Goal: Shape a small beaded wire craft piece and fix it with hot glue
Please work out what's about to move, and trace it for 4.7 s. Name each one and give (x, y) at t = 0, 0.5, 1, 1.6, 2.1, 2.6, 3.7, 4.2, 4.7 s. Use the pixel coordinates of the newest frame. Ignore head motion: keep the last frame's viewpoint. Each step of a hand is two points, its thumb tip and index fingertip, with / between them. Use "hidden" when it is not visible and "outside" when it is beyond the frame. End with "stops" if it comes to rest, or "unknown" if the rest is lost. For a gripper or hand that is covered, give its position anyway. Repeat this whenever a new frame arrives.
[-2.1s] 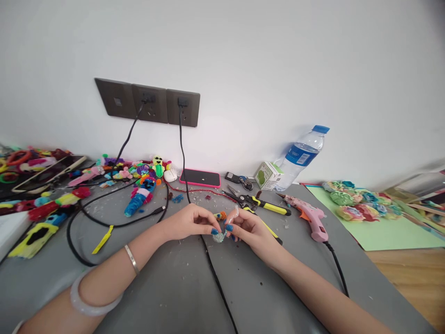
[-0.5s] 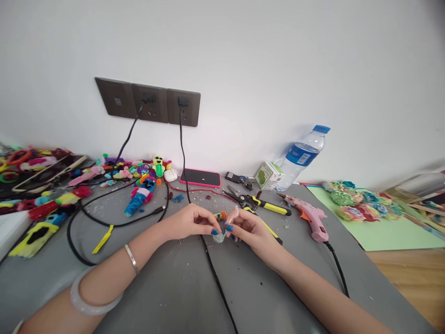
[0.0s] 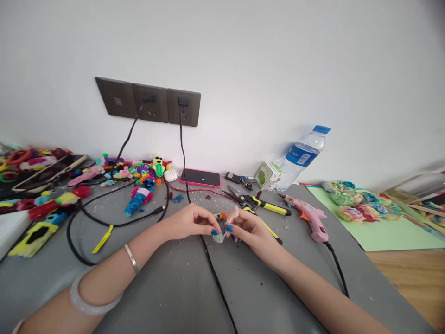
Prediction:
pale beaded wire craft piece: (219, 238) (219, 238) (220, 238) (220, 233) (222, 215) (220, 217) (219, 212) (220, 212) (220, 220)
left hand: (218, 232)/(220, 234) (218, 232)/(220, 234) (218, 232)/(220, 235) (219, 226)/(221, 230) (216, 210)/(215, 217) (217, 214)/(213, 219) (217, 216)/(213, 220) (216, 216)/(213, 219) (218, 215)/(216, 218)
right hand: (226, 224)/(227, 227) (226, 225)/(227, 227) (226, 225)/(227, 227) (227, 221)/(229, 226) (235, 213)/(234, 217) (232, 214)/(232, 218) (231, 216)/(232, 218) (230, 217)/(231, 220) (230, 219)/(231, 222)

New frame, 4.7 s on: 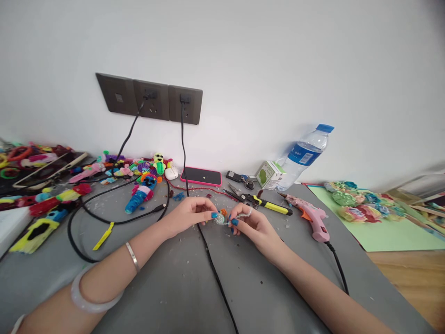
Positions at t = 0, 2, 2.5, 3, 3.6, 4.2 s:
pale beaded wire craft piece: (220, 219) (214, 200) (215, 201) (210, 195) stops
pink hot glue gun: (311, 215) hidden (353, 166) (259, 197) (256, 201) (255, 201)
left hand: (219, 213)/(217, 216) (214, 201)/(209, 202) (215, 202)/(211, 203) (207, 197)/(205, 196) stops

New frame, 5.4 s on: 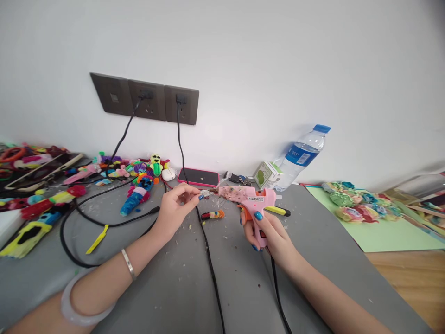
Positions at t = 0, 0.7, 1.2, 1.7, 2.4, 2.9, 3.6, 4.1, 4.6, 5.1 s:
pale beaded wire craft piece: (206, 194) (205, 193) (204, 191) (203, 191) (202, 190) (204, 192) (210, 201) (217, 214) (216, 213) (217, 219)
pink hot glue gun: (253, 201) (253, 202) (252, 201) (256, 200) (340, 178) (319, 211) (315, 213) stops
left hand: (199, 196)/(199, 196) (198, 196)/(199, 195) (198, 195)/(198, 194) (197, 193)/(197, 194) (199, 191)/(197, 192) (202, 193)/(198, 192) (207, 201)/(207, 199) (214, 212)/(212, 210) (214, 208)/(212, 213) (213, 216)/(212, 221)
right hand: (253, 210)/(244, 224) (253, 210)/(244, 226) (253, 210)/(244, 225) (257, 209)/(244, 223) (342, 176)/(326, 198) (326, 186)/(326, 208) (285, 195)/(289, 205) (246, 221)/(242, 222) (246, 223)/(245, 228) (245, 224)/(243, 229)

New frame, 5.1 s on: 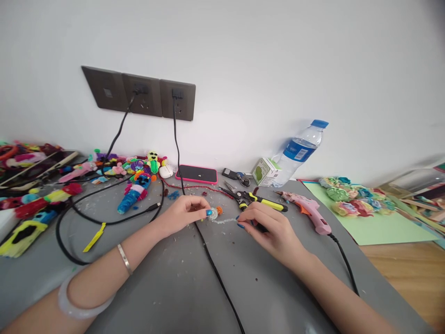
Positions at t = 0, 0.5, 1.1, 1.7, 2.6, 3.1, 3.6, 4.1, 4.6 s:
pale beaded wire craft piece: (214, 215) (215, 225) (216, 242) (216, 250) (216, 253) (216, 252) (219, 235) (219, 224) (218, 232)
left hand: (211, 213)/(209, 217) (212, 221)/(209, 226) (213, 239)/(212, 242) (214, 249)/(215, 253) (213, 251)/(212, 254) (213, 251)/(212, 253) (217, 230)/(213, 236) (217, 220)/(215, 218) (217, 228)/(214, 228)
right hand: (243, 220)/(241, 224) (243, 220)/(240, 224) (238, 225)/(236, 230) (233, 230)/(231, 235) (227, 231)/(225, 235) (225, 230)/(224, 235) (237, 223)/(237, 229) (239, 219)/(241, 227) (237, 222)/(237, 228)

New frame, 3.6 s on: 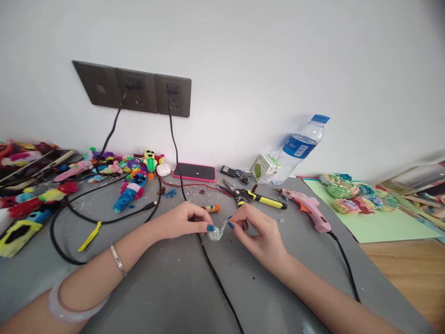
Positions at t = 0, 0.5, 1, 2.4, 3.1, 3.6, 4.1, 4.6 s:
pale beaded wire craft piece: (216, 234) (216, 223) (215, 231) (213, 243) (212, 246) (212, 249) (212, 252) (212, 253)
left hand: (214, 229)/(210, 235) (214, 218)/(212, 217) (214, 227)/(211, 227) (210, 239)/(210, 241) (208, 241)/(210, 242) (208, 243)/(211, 245) (207, 246)/(212, 250) (208, 248)/(212, 250)
right hand: (235, 221)/(234, 227) (237, 218)/(239, 225) (235, 221)/(234, 227) (227, 227)/(225, 233) (226, 230)/(225, 236) (224, 232)/(226, 241) (223, 235)/(224, 242) (223, 236)/(224, 243)

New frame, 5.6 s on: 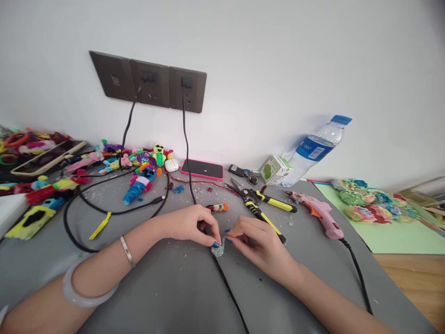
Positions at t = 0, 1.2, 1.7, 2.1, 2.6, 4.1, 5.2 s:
pale beaded wire craft piece: (218, 250) (219, 249) (219, 249) (220, 247) (220, 244) (220, 212) (219, 226)
left hand: (214, 245)/(219, 248) (214, 243)/(218, 246) (214, 243)/(218, 247) (215, 242)/(219, 245) (216, 239)/(219, 241) (218, 210)/(218, 206) (220, 224)/(215, 222)
right hand: (230, 234)/(231, 242) (230, 234)/(230, 239) (231, 235)/(228, 236) (230, 232)/(232, 229) (233, 229)/(230, 228) (239, 225)/(239, 230) (239, 224)/(238, 230)

